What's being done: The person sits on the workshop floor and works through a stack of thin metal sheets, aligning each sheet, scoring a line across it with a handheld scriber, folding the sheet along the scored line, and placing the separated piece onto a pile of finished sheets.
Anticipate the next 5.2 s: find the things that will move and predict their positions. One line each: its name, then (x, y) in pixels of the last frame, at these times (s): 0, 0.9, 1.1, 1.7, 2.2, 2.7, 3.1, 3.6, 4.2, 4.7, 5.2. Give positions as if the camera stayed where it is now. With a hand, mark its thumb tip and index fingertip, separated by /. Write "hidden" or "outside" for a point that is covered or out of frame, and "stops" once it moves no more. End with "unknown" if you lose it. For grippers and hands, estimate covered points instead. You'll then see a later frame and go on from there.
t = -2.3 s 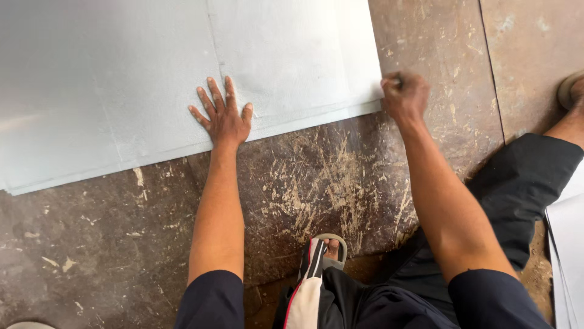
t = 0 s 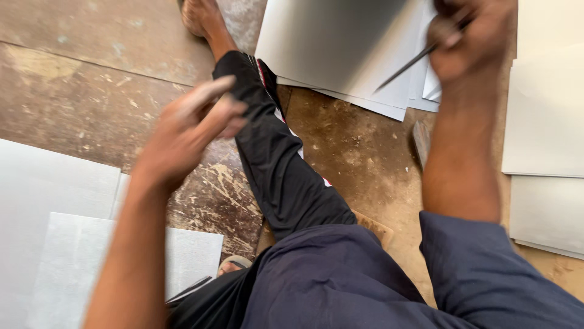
thin dark metal scriber: hidden (347, 92) (311, 86) (163, 156) (214, 181) (210, 185) (208, 189) (204, 193) (151, 187) (171, 185) hidden
small rectangular metal template sheet: (123, 279) (123, 279) (123, 279) (123, 279) (123, 279) (139, 313) (139, 313) outside outside (42, 310) outside
long rectangular galvanized metal sheet: (338, 32) outside (262, 18) (46, 189) (128, 189) (128, 189) (85, 191) (50, 222) stops
left hand: (219, 111)/(223, 90) (264, 34)/outside (167, 61)/(143, 5) (22, 304)/outside (136, 322)/outside (171, 301)/(160, 319) (136, 304)/(149, 303) outside (103, 318)/(103, 323) (160, 297)/(156, 301) (182, 317)/outside

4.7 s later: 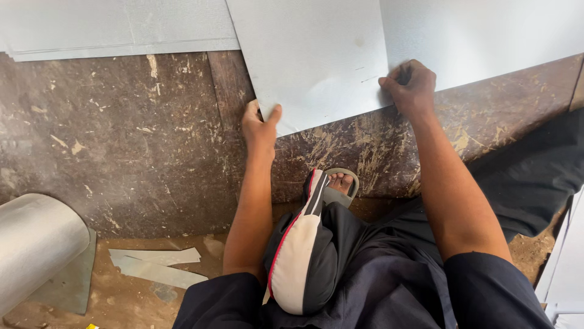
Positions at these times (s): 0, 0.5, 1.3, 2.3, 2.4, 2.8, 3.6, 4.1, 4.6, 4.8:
thin dark metal scriber: (404, 76) hidden hidden hidden (384, 88) (398, 105) (400, 107) (377, 90) (370, 90) (387, 78)
small rectangular metal template sheet: (312, 41) (279, 67) (283, 83) (266, 31) (265, 18) (262, 17) (265, 13) (286, 58) (267, 21) (274, 19)
left hand: (277, 108)/(267, 102) (263, 137)/(243, 124) (271, 142)/(244, 124) (264, 135)/(247, 123) (262, 131)/(248, 121) (265, 130)/(251, 119) (263, 129)/(250, 119) (247, 137)/(236, 125) (339, 50)/outside (339, 52)/outside
right hand: (383, 78)/(392, 78) (363, 93)/(371, 95) (370, 93)/(378, 93) (365, 91)/(374, 95) (365, 90)/(374, 94) (371, 88)/(379, 90) (375, 88)/(382, 88) (372, 97)/(373, 103) (358, 90)/(367, 95) (363, 76)/(373, 95)

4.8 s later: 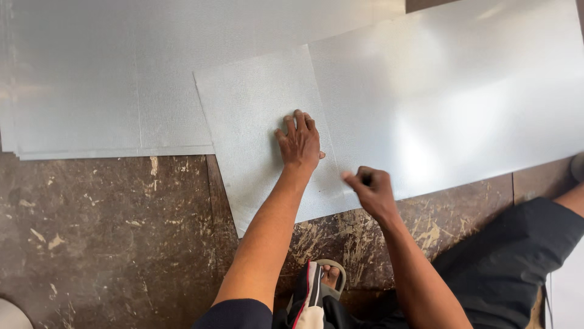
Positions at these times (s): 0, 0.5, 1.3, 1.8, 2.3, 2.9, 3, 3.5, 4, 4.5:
thin dark metal scriber: (367, 179) (352, 87) (357, 188) (353, 195) (353, 182) (381, 223) (391, 206) (398, 213) (404, 219) (402, 212)
small rectangular metal template sheet: (271, 137) (271, 137) (267, 128) (266, 135) (268, 157) (267, 138) (270, 138) (268, 134) (325, 147) (324, 140)
long rectangular galvanized metal sheet: (397, 110) (397, 110) (397, 110) (397, 110) (397, 110) (397, 110) (397, 110) (400, 115) (407, 126) (349, 134)
left hand: (324, 157)/(305, 113) (324, 158)/(308, 109) (323, 161)/(308, 113) (330, 198)/(315, 156) (336, 207)/(318, 163) (331, 195)/(321, 159) (315, 192)/(299, 164) (242, 205)/(218, 198) (227, 188)/(222, 197) (154, 210)/(148, 219)
right hand: (346, 177)/(356, 193) (356, 80)/(343, 99) (347, 176)/(349, 192) (347, 191)/(349, 206) (347, 178)/(351, 194) (360, 214)/(364, 227) (379, 202)/(373, 202) (338, 189)/(337, 186) (386, 204)/(384, 201) (387, 194)/(389, 191)

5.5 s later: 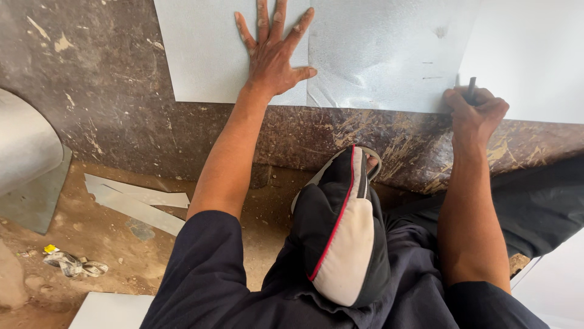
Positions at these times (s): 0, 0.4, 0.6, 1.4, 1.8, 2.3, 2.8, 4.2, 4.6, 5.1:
thin dark metal scriber: (470, 96) (472, 97) (473, 97) (472, 98) (470, 99) (471, 99) (472, 100) (459, 86) (516, 66) outside
small rectangular metal template sheet: (388, 32) (391, 37) (392, 36) outside outside outside (401, 27) outside outside outside
long rectangular galvanized metal sheet: (401, 32) outside stops
left hand: (316, 72)/(312, 15) (319, 67)/(314, 14) (320, 67)/(315, 13) (321, 70)/(322, 14) (320, 70)/(321, 14) (320, 71)/(320, 14) (323, 71)/(320, 17) (434, 50)/outside (438, 50)/outside (440, 51)/outside
right hand: (453, 96)/(455, 88) (454, 96)/(456, 93) (453, 97)/(457, 94) (454, 94)/(461, 91) (454, 93)/(461, 91) (456, 92)/(464, 90) (456, 95)/(459, 91) (443, 80)/(447, 97) (517, 30)/(483, 55) outside

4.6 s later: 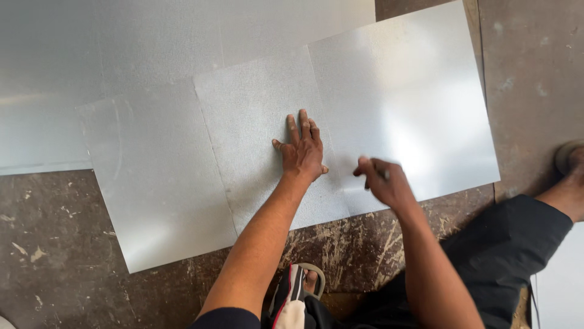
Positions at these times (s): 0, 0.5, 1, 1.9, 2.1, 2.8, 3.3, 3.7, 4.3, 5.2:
thin dark metal scriber: (380, 172) (327, 56) (360, 203) (353, 177) (364, 236) (348, 192) (409, 224) (392, 205) (372, 202) (375, 199)
small rectangular metal template sheet: (272, 142) (271, 146) (266, 141) (262, 144) (268, 161) (270, 136) (331, 144) (309, 142) (296, 158) (297, 127)
long rectangular galvanized metal sheet: (292, 137) (292, 137) (292, 137) (292, 137) (292, 137) (292, 137) (295, 142) (227, 148) (206, 173) (194, 152)
left hand: (328, 173)/(310, 119) (328, 174)/(310, 121) (328, 177)/(311, 125) (340, 214)/(321, 165) (339, 213)/(321, 166) (273, 217)/(258, 188) (268, 185)/(250, 156) (192, 186)/(177, 160) (257, 213)/(238, 176) (256, 209)/(240, 174)
right hand: (362, 153)/(357, 169) (319, 45)/(316, 64) (351, 191)/(359, 210) (352, 175)/(351, 192) (359, 234)/(357, 244) (343, 194)/(343, 196) (389, 220)/(391, 220) (378, 202)/(379, 199) (363, 201)/(366, 196) (362, 199)/(368, 194)

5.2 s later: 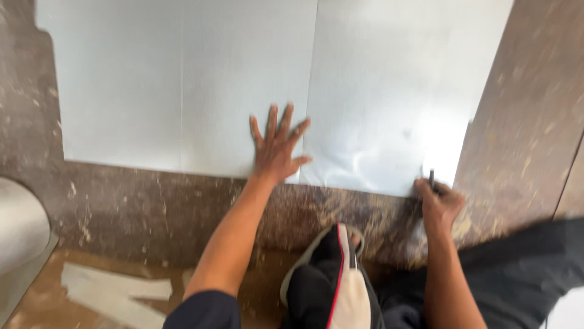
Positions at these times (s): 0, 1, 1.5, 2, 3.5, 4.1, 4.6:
thin dark metal scriber: (433, 186) (434, 184) (435, 188) (435, 198) (479, 96) (485, 19) (429, 195)
small rectangular metal template sheet: (374, 91) (379, 93) (373, 132) (370, 136) (366, 96) (361, 94) (358, 85)
left hand: (309, 162)/(308, 121) (313, 160)/(310, 122) (312, 163)/(310, 125) (313, 159)/(309, 127) (406, 148)/(420, 84) (405, 152)/(420, 88) (399, 145)/(413, 84)
right hand: (420, 182)/(425, 179) (422, 181)/(427, 179) (424, 186)/(425, 182) (425, 184)/(427, 181) (485, 83)/(457, 97) (472, 9)/(461, 31) (427, 186)/(421, 202)

